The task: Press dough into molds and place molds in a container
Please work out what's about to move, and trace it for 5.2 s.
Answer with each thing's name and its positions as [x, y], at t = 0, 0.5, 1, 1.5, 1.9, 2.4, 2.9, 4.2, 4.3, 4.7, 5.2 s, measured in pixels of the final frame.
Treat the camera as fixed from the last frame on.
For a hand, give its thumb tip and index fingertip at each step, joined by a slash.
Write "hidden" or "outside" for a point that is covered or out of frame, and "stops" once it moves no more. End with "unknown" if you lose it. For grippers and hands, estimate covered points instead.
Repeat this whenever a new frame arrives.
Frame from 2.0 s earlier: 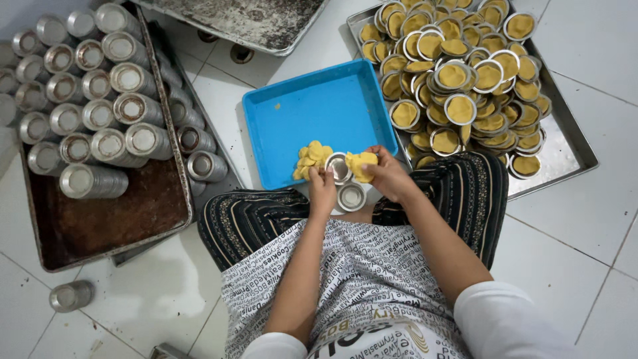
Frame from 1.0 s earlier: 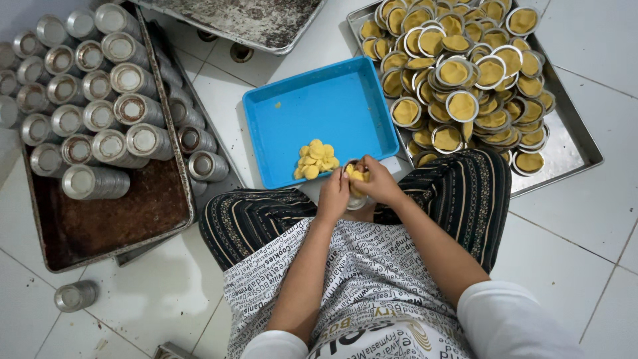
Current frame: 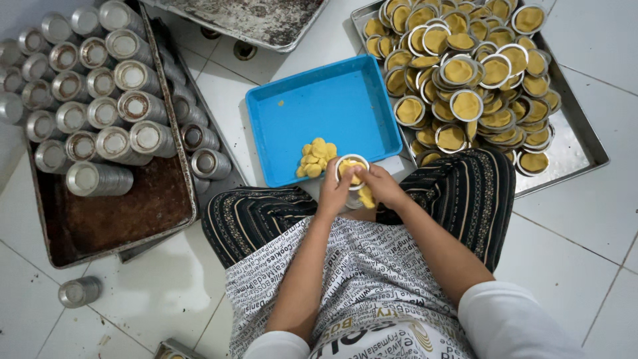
round metal tart mold: [352, 171] [357, 177] [440, 99] [445, 105] [448, 109] [448, 109] [448, 109] hidden hidden hidden hidden
round metal tart mold: [354, 199] [354, 199] [354, 199] [354, 199] [354, 199] [351, 170] [345, 173] [456, 71] stops
round metal tart mold: hidden hidden hidden hidden hidden [355, 197] [355, 197] [355, 197] [355, 197] [352, 181] [347, 174]
handful of yellow dough pieces: [366, 196] [374, 202] [429, 137] [437, 108] [388, 143] [360, 174] [370, 180] [436, 119] [416, 125] [371, 161] [360, 177]
left hand: [353, 168]/[346, 157] [365, 182]/[354, 158] [349, 177]/[350, 170] [344, 190]/[343, 183] [342, 188]/[337, 187] [352, 170]/[343, 174] [346, 169]/[341, 165] [348, 190]/[350, 181] [346, 188]/[348, 182] [347, 178]/[342, 182] [348, 175]/[343, 174]
right hand: [357, 167]/[355, 174] [360, 159]/[356, 169] [448, 105]/[440, 112] [446, 105]/[442, 103] [383, 149]/[395, 137] [350, 183]/[353, 167] [366, 159]/[368, 155] [445, 96]/[443, 104] [422, 116]/[418, 116] [366, 164]/[380, 153] [353, 186]/[356, 170]

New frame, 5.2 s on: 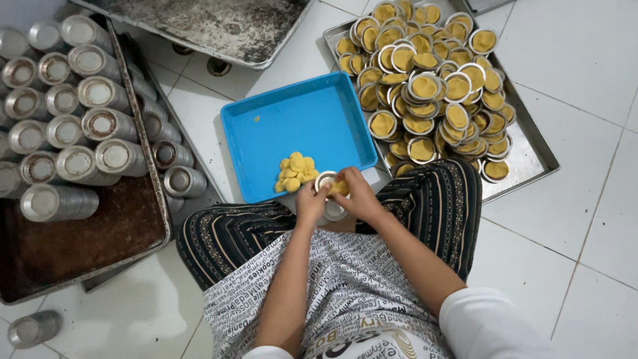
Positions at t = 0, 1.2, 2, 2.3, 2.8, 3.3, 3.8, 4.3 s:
round metal tart mold: [328, 184] [341, 190] [446, 118] stops
round metal tart mold: [334, 209] [334, 209] [334, 209] [332, 191] [327, 182] [338, 186] [356, 156] [419, 86]
handful of yellow dough pieces: [340, 186] [365, 210] [380, 144] [350, 172] [342, 182] hidden hidden hidden
left hand: [329, 185]/[323, 184] [342, 182]/[337, 174] [323, 201]/[324, 196] [326, 190]/[322, 192] [328, 176]/[321, 175] [342, 181]/[336, 173] [322, 175]/[323, 170] [327, 198]/[332, 191]
right hand: [334, 196]/[337, 180] [346, 176]/[342, 185] [381, 147]/[382, 139] [345, 177]/[356, 166] [347, 172]/[352, 167] [336, 183]/[336, 183] [365, 157]/[365, 147] [410, 102]/[419, 86]

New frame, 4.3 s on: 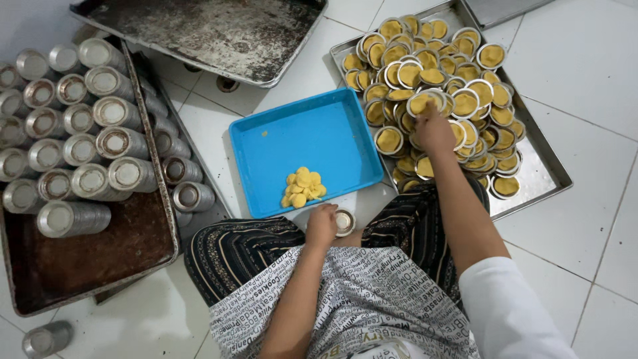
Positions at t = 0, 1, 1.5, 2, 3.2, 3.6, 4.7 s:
round metal tart mold: [343, 221] [343, 221] [337, 206] [340, 206] [420, 107] [410, 86] [396, 88]
handful of yellow dough pieces: hidden [358, 188] [355, 188] [340, 209] hidden hidden hidden
left hand: [333, 212]/[338, 205] [333, 216]/[331, 213] [335, 210]/[334, 210] [338, 195]/[338, 193] [334, 201]/[336, 198] [338, 204]/[337, 201] [329, 213]/[332, 217]
right hand: [416, 119]/[425, 103] [356, 187]/[363, 180] [355, 189]/[361, 180] [336, 196]/[338, 193] [400, 138]/[420, 112] [395, 109]/[410, 87] [300, 195]/[309, 169]

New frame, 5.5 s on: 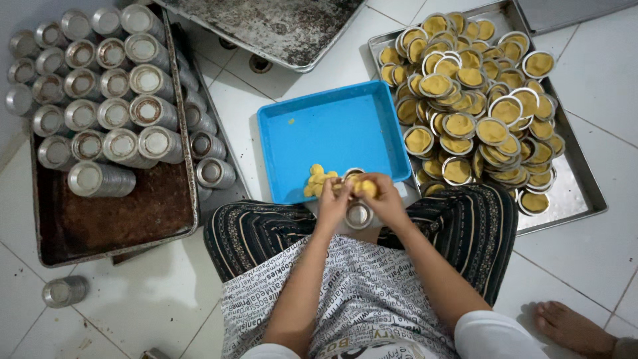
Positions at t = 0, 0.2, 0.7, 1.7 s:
round metal tart mold: [353, 182] [347, 183] [350, 187] [372, 165]
handful of yellow dough pieces: [366, 187] [362, 186] [363, 204] [392, 187]
right hand: [359, 194]/[362, 176] [356, 194]/[357, 180] [350, 191]/[349, 188] [382, 162]/[380, 173]

